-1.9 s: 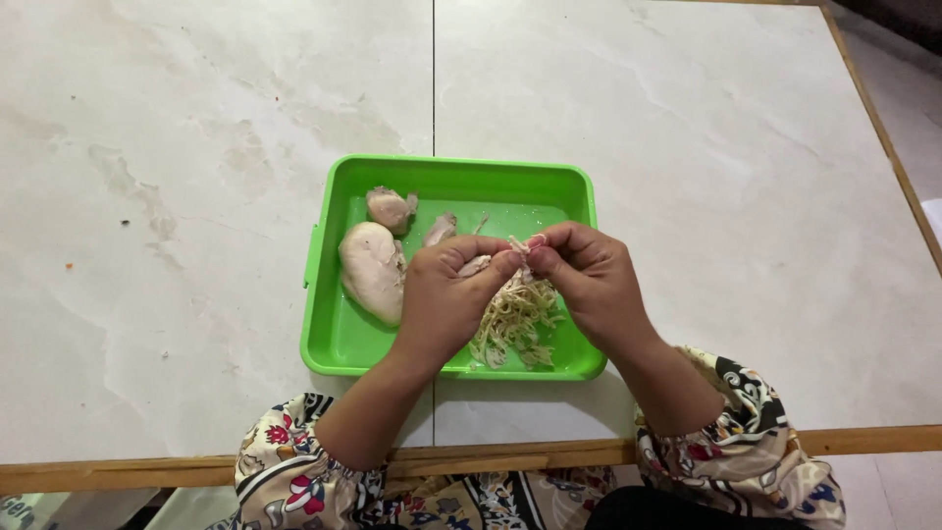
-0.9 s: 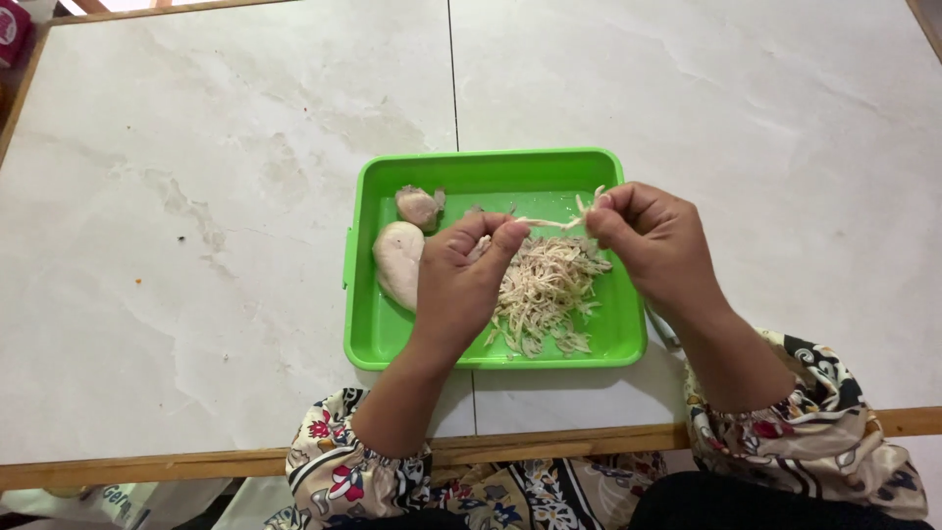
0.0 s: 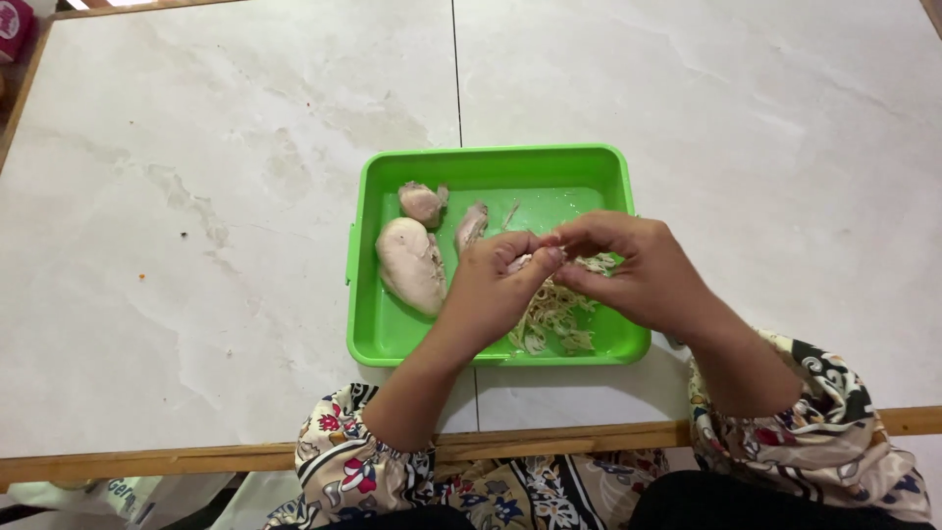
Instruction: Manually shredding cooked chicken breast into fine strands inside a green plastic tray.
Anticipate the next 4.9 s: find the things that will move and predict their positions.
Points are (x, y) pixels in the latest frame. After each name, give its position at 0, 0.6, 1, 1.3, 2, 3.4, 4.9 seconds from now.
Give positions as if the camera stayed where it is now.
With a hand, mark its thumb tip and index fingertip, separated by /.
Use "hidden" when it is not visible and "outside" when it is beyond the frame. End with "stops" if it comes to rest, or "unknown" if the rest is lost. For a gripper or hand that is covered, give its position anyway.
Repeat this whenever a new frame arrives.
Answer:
small piece of cooked chicken: (524, 262) (539, 228) (557, 235) (556, 233) (563, 243) (577, 234) (621, 219)
left hand: (550, 255)/(554, 263) (534, 245)/(526, 206) (570, 253)/(560, 235) (541, 239)/(545, 241) (545, 242)/(540, 261) (517, 223)/(527, 231) (532, 230)/(528, 232)
right hand: (556, 270)/(547, 243) (548, 258)/(554, 221) (570, 237)/(568, 230) (549, 248)/(554, 246) (559, 249)/(561, 267) (579, 236)/(574, 249) (570, 218)/(571, 223)

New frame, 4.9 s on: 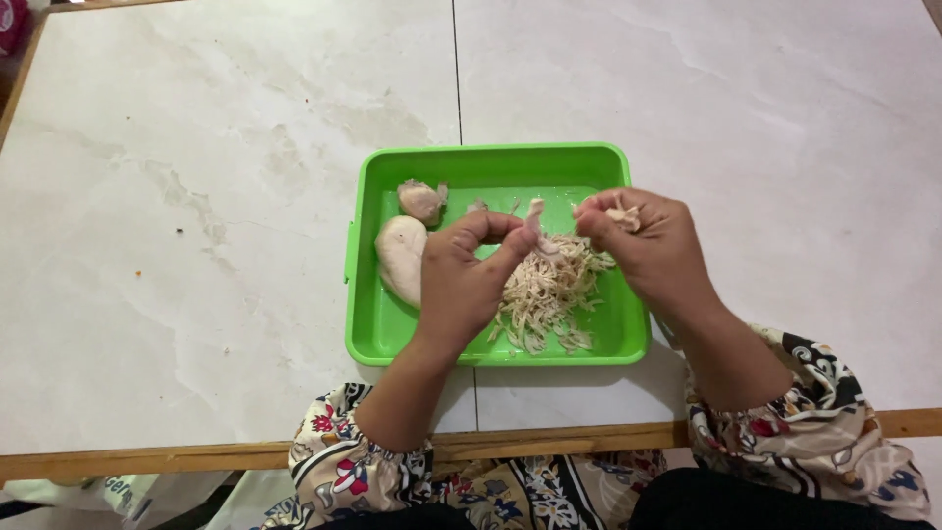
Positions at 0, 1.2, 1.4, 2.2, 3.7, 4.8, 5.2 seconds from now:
small piece of cooked chicken: (624, 218) (625, 218) (600, 241) (605, 221) (626, 211) (626, 209) (587, 242)
left hand: (534, 229)/(530, 231) (554, 243)/(551, 242) (541, 237)/(536, 234) (560, 248)/(550, 256) (544, 236)/(546, 246) (489, 209)/(497, 222) (556, 248)/(547, 253)
right hand: (573, 217)/(574, 222) (581, 219)/(581, 229) (561, 238)/(554, 238) (579, 216)/(577, 223) (601, 212)/(599, 215) (596, 207)/(595, 215) (562, 242)/(564, 254)

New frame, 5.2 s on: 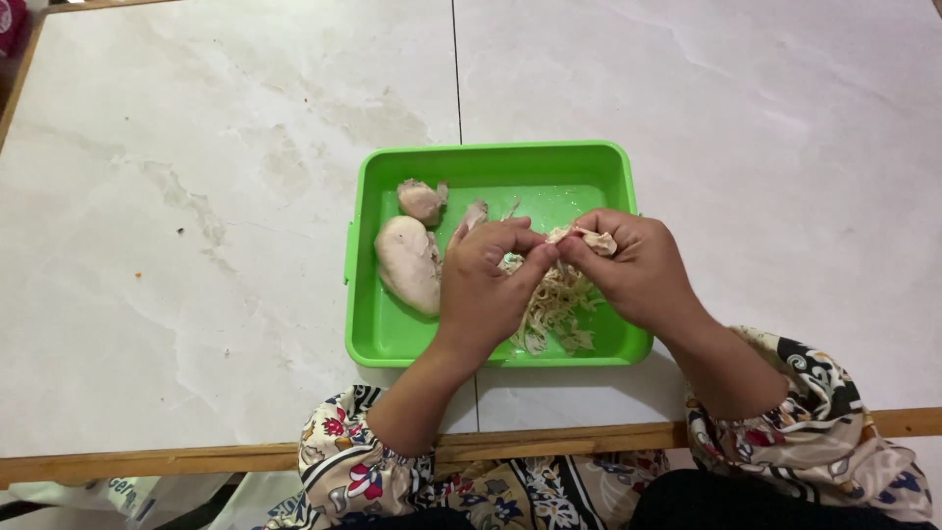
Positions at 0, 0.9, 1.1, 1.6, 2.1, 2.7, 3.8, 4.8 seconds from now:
small piece of cooked chicken: (586, 240) (582, 240) (592, 227) (584, 244) (596, 222) (615, 209) (594, 230) (557, 234)
left hand: (555, 246)/(546, 251) (548, 246)/(543, 256) (542, 244)/(540, 258) (550, 247)/(543, 253) (530, 230)/(527, 234) (505, 230)/(515, 239) (552, 262)/(550, 271) (555, 244)/(552, 235)
right hand: (561, 240)/(562, 252) (560, 246)/(561, 255) (569, 228)/(570, 238) (556, 250)/(554, 247) (557, 228)/(571, 240) (584, 212)/(586, 220) (569, 231)/(571, 239) (554, 250)/(554, 240)

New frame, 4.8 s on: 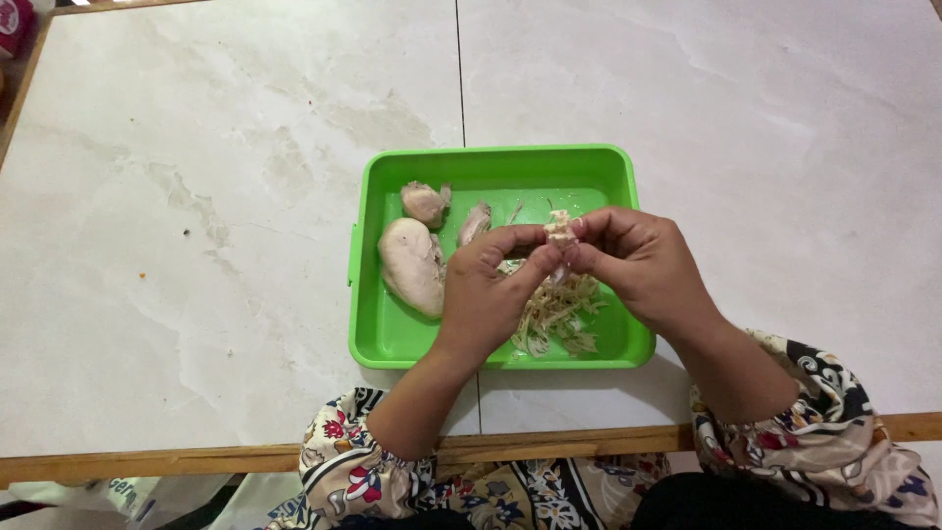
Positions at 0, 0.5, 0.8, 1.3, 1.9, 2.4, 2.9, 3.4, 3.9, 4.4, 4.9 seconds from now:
small piece of cooked chicken: (561, 237) (562, 253) (545, 240) (544, 243) (564, 256) (554, 237) (562, 239) (541, 250) (552, 240) (524, 238) (516, 235)
left hand: (559, 247)/(556, 239) (558, 252)/(557, 247) (541, 244)/(540, 235) (551, 244)/(552, 237) (569, 262)/(559, 257) (553, 248)/(544, 240) (562, 254)/(556, 246) (536, 259)/(541, 256) (564, 252)/(551, 246) (547, 242)/(540, 254) (542, 237)/(541, 253)
right hand: (558, 253)/(558, 244) (585, 221)/(583, 233) (572, 245)/(563, 226) (617, 200)/(607, 207) (572, 240)/(572, 251) (556, 265)/(563, 246) (562, 255)/(563, 258) (571, 243)/(574, 256) (564, 245)/(569, 234) (590, 223)/(588, 225) (630, 182)/(627, 187)

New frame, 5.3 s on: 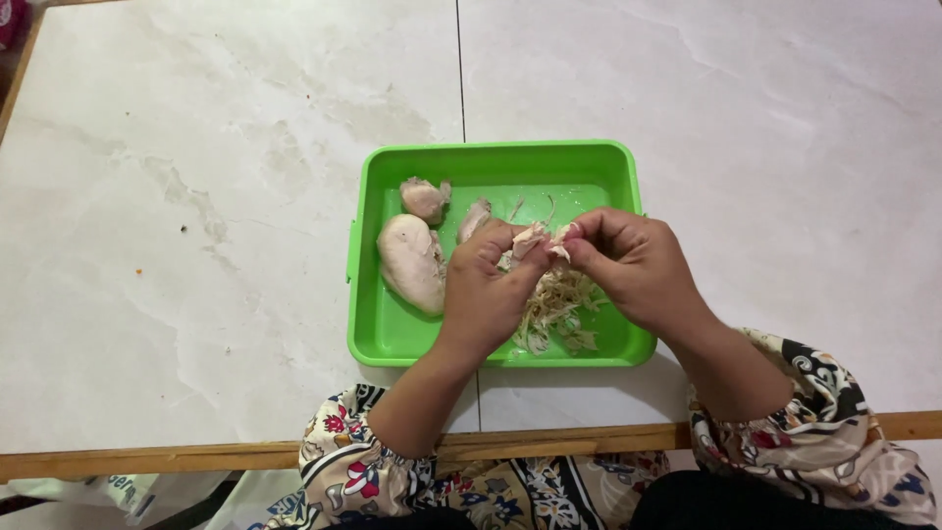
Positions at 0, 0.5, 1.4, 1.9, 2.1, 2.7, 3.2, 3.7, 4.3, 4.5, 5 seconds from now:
small piece of cooked chicken: (533, 240) (528, 239) (524, 256) (497, 252) (516, 258) (508, 254) (504, 259) (506, 257) (514, 261) (517, 251) (515, 241)
left hand: (551, 248)/(540, 249) (554, 238)/(542, 245) (563, 245)/(553, 244) (548, 233)/(536, 236) (555, 239)/(550, 242) (560, 237)/(555, 245) (558, 240)/(550, 241) (569, 248)/(559, 243) (561, 238)/(558, 238) (556, 242)/(562, 247) (522, 232)/(527, 228)
right hand: (558, 244)/(561, 249) (556, 243)/(559, 246) (567, 237)/(569, 245) (579, 233)/(568, 227) (570, 244)/(566, 243) (569, 245)/(571, 236) (594, 222)/(592, 218) (590, 233)/(592, 221) (602, 223)/(602, 223) (579, 240)/(574, 221) (572, 241)/(564, 221)

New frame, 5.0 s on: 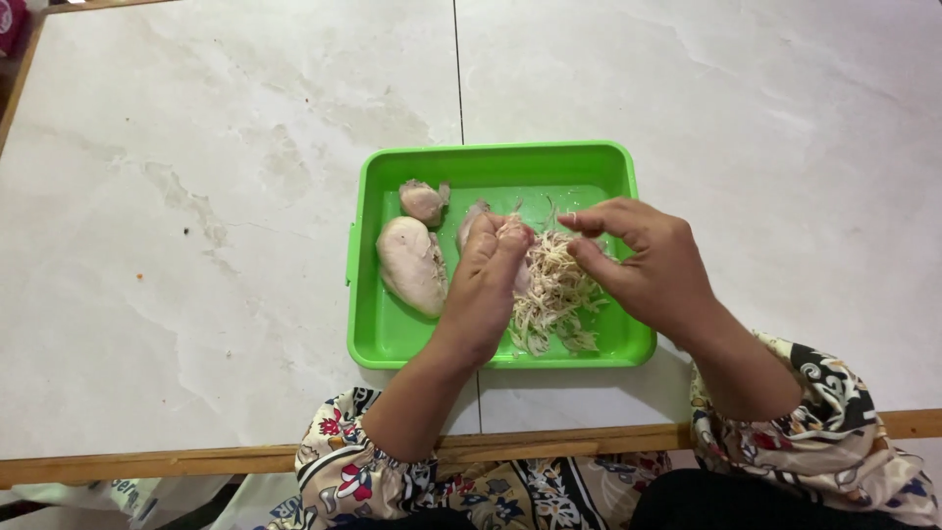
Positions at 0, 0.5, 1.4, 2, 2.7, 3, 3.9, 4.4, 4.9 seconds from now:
small piece of cooked chicken: (517, 243) (561, 242) (565, 228) (558, 237) (548, 235) (557, 241) (526, 238) (551, 240) (532, 240)
left hand: (523, 234)/(529, 230) (570, 249)/(559, 235) (561, 248)/(552, 234) (570, 254)/(552, 254) (556, 251)/(545, 257) (561, 253)/(549, 270) (544, 240)/(532, 270) (562, 251)/(549, 260) (548, 249)/(536, 266)
right hand: (574, 243)/(566, 223) (557, 259)/(562, 254) (558, 246)/(562, 233) (563, 240)/(562, 246) (562, 253)/(560, 244) (566, 245)/(563, 257) (614, 206)/(607, 211) (561, 257)/(560, 256) (592, 238)/(587, 216)

